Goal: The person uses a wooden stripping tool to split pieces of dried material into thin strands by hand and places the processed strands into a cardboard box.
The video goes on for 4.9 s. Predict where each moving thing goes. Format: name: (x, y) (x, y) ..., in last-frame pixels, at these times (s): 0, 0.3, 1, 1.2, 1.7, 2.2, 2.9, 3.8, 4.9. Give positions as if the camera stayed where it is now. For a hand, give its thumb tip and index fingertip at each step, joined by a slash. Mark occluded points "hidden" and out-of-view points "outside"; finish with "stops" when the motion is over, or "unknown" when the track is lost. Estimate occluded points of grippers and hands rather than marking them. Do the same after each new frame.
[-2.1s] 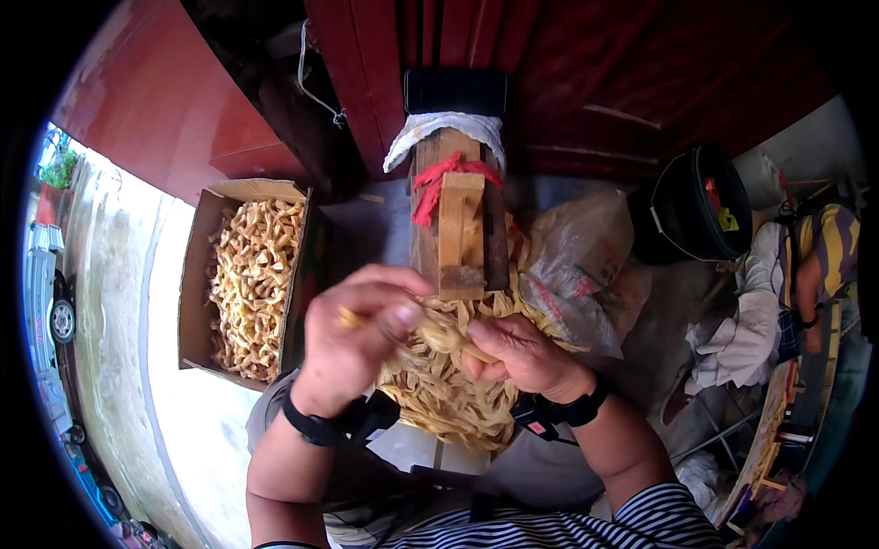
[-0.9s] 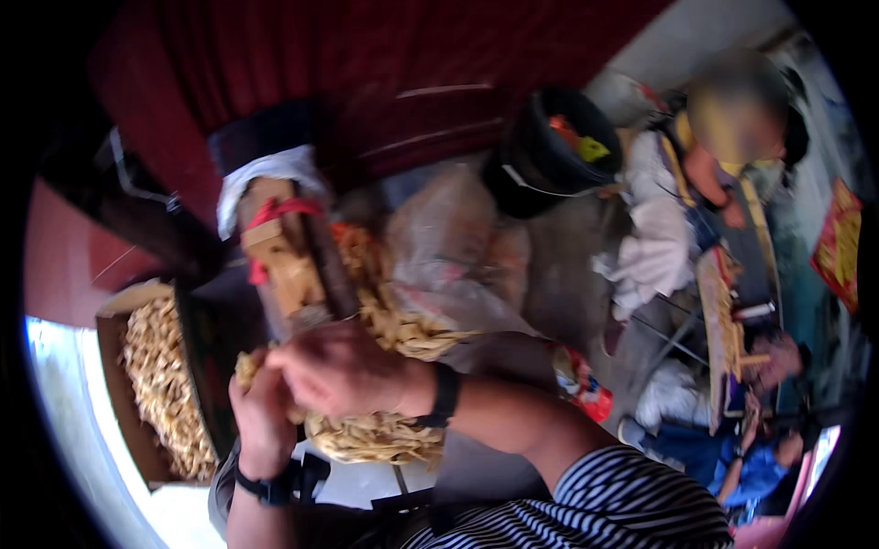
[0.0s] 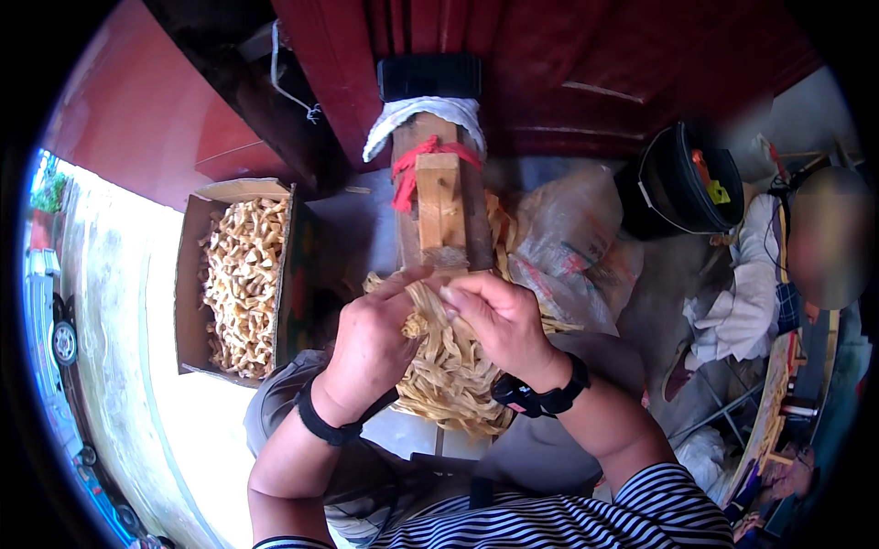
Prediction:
pale yellow dried strip: (429, 305) (434, 306) (433, 284) (440, 238) (416, 298) (443, 309) (437, 302) (420, 286) (428, 292)
left hand: (426, 327)/(436, 303) (422, 326)/(433, 314) (405, 280)/(406, 275) (417, 236)/(414, 239) (445, 304)/(453, 305) (432, 327)/(438, 310) (415, 334)/(431, 315) (400, 271)/(401, 260) (413, 287)/(417, 245)
right hand: (451, 298)/(441, 294) (439, 311)/(447, 321) (460, 276)/(469, 291) (459, 233)/(475, 230) (436, 321)/(458, 314) (447, 318)/(450, 326) (435, 317)/(442, 324) (462, 294)/(450, 332) (468, 283)/(463, 320)

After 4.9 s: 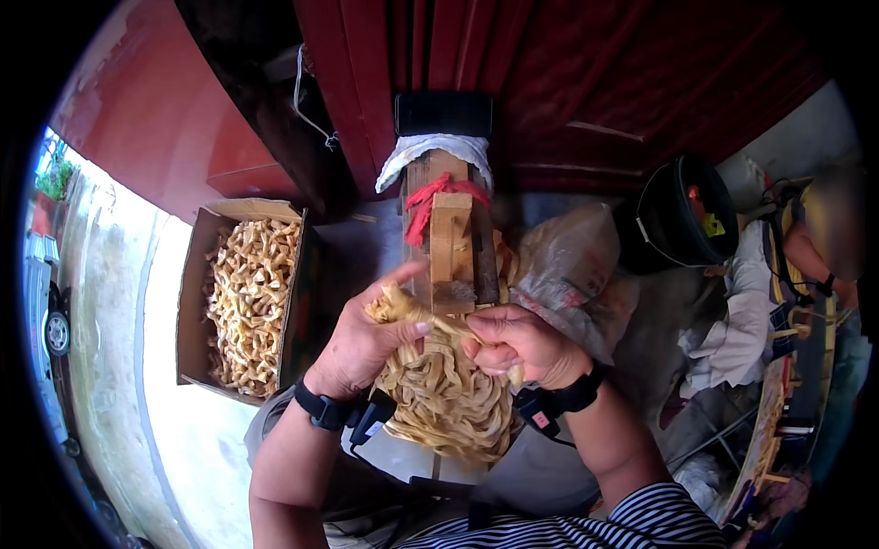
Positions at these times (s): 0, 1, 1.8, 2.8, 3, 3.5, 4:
pale yellow dried strip: (439, 323) (373, 263) (178, 329) hidden hidden hidden hidden
long pale yellow dried strip: hidden hidden hidden hidden (427, 346) (464, 368) (602, 332)
left hand: (427, 318)/(429, 278) (403, 263)/(402, 263) (215, 297)/(218, 303) (407, 345)/(395, 336) (428, 349)/(414, 352) (470, 376)/(475, 355) (454, 345)/(449, 345)
right hand: (478, 316)/(472, 350) (524, 236)/(524, 235) (488, 321)/(486, 318) (455, 428)/(446, 415) (475, 386)/(466, 370) (474, 398)/(477, 384) (738, 322)/(695, 335)

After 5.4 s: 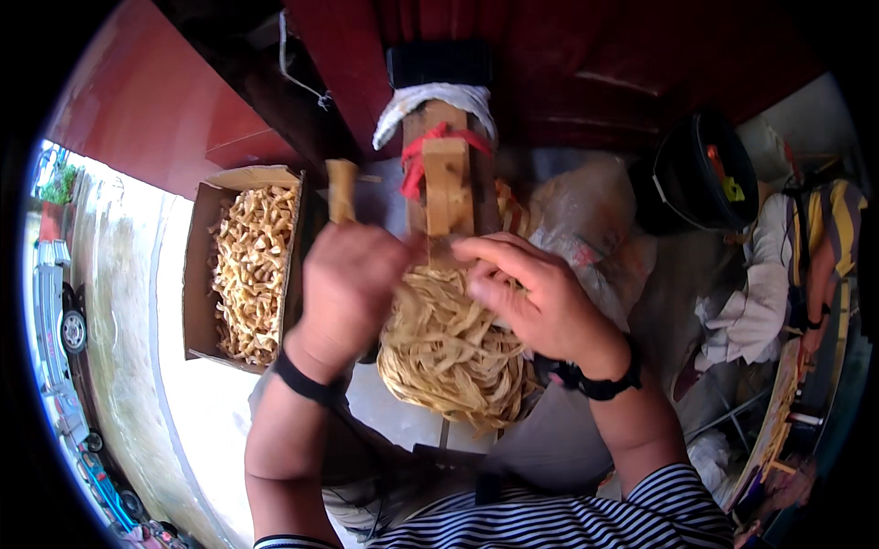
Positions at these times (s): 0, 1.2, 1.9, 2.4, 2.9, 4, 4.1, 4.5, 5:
long pale yellow dried strip: (412, 251) (481, 335) (443, 284) (445, 285) (424, 292) (410, 352) (404, 333) (402, 291) (422, 300)
left hand: (405, 267)/(416, 238) (495, 346)/(508, 340) (435, 302)/(445, 275) (434, 310)/(439, 301) (427, 290)/(419, 288) (439, 394)/(443, 375) (448, 357)/(434, 327) (420, 303)/(424, 282) (377, 272)/(387, 269)
right hand: (473, 301)/(457, 254) (458, 324)/(483, 316) (466, 265)/(456, 265) (446, 296)/(452, 297) (448, 287)/(452, 323) (435, 304)/(449, 304) (422, 330)/(430, 336) (445, 280)/(439, 279) (462, 282)/(458, 326)

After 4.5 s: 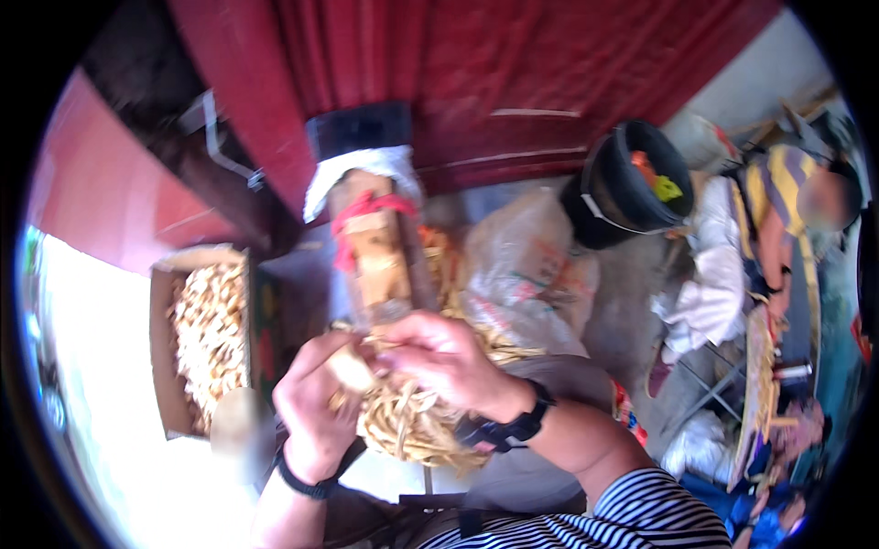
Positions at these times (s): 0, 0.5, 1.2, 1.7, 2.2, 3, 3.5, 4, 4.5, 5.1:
long pale yellow dried strip: (352, 368) (369, 375) (393, 284) (406, 413) (374, 357) (373, 371) (406, 286) (440, 437) (366, 373) (362, 368)
left hand: (370, 375)/(370, 357) (325, 359)/(333, 352) (358, 292)/(357, 300) (425, 428)/(436, 414) (380, 376)/(380, 353) (360, 362)/(359, 350) (351, 283)/(348, 300) (438, 466)/(451, 463) (389, 378)/(382, 357) (321, 356)/(324, 351)
right hand: (387, 354)/(383, 352) (403, 352)/(408, 391) (415, 281)/(430, 275) (404, 362)/(409, 359) (396, 354)/(388, 355) (396, 360)/(403, 387) (413, 278)/(427, 273) (416, 340)/(405, 334) (394, 359)/(387, 358) (405, 360)/(412, 393)

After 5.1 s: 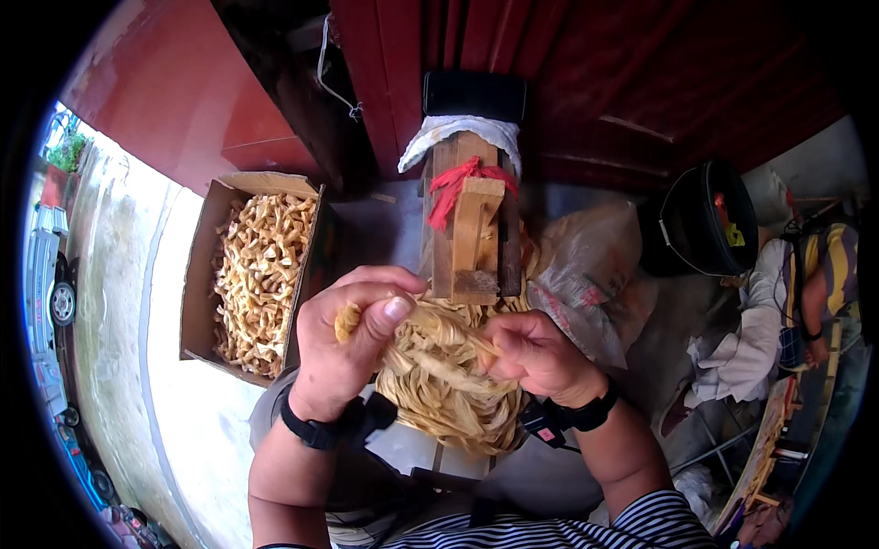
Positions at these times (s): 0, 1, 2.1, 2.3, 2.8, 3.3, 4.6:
long pale yellow dried strip: (446, 329) (474, 305) (460, 332) (448, 349) (465, 301) (497, 262) (450, 322)
left hand: (411, 307)/(410, 303) (466, 286)/(470, 301) (444, 356)/(451, 343) (424, 329)/(434, 327) (449, 295)/(445, 291) (376, 214)/(368, 205) (459, 340)/(465, 321)
right hand: (492, 331)/(485, 367) (477, 315)/(500, 306) (463, 340)/(473, 340) (475, 344)/(477, 377) (485, 303)/(485, 309) (498, 264)/(513, 259) (480, 317)/(470, 320)

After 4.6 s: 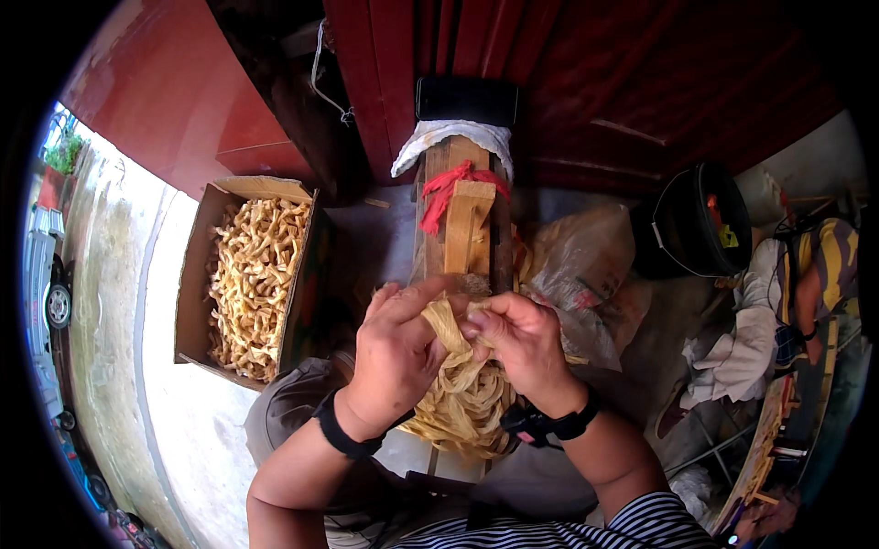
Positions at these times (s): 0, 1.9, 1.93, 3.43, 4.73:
long pale yellow dried strip: (445, 324) (480, 379) (472, 365) (467, 269) (424, 361)
left hand: (454, 341)/(460, 323) (505, 399)/(504, 384) (499, 384)/(497, 362) (445, 265)/(445, 266) (467, 383)/(464, 348)
right hand: (476, 319)/(465, 322) (474, 331)/(482, 338) (473, 327)/(478, 337) (488, 269)/(498, 270) (448, 343)/(444, 354)

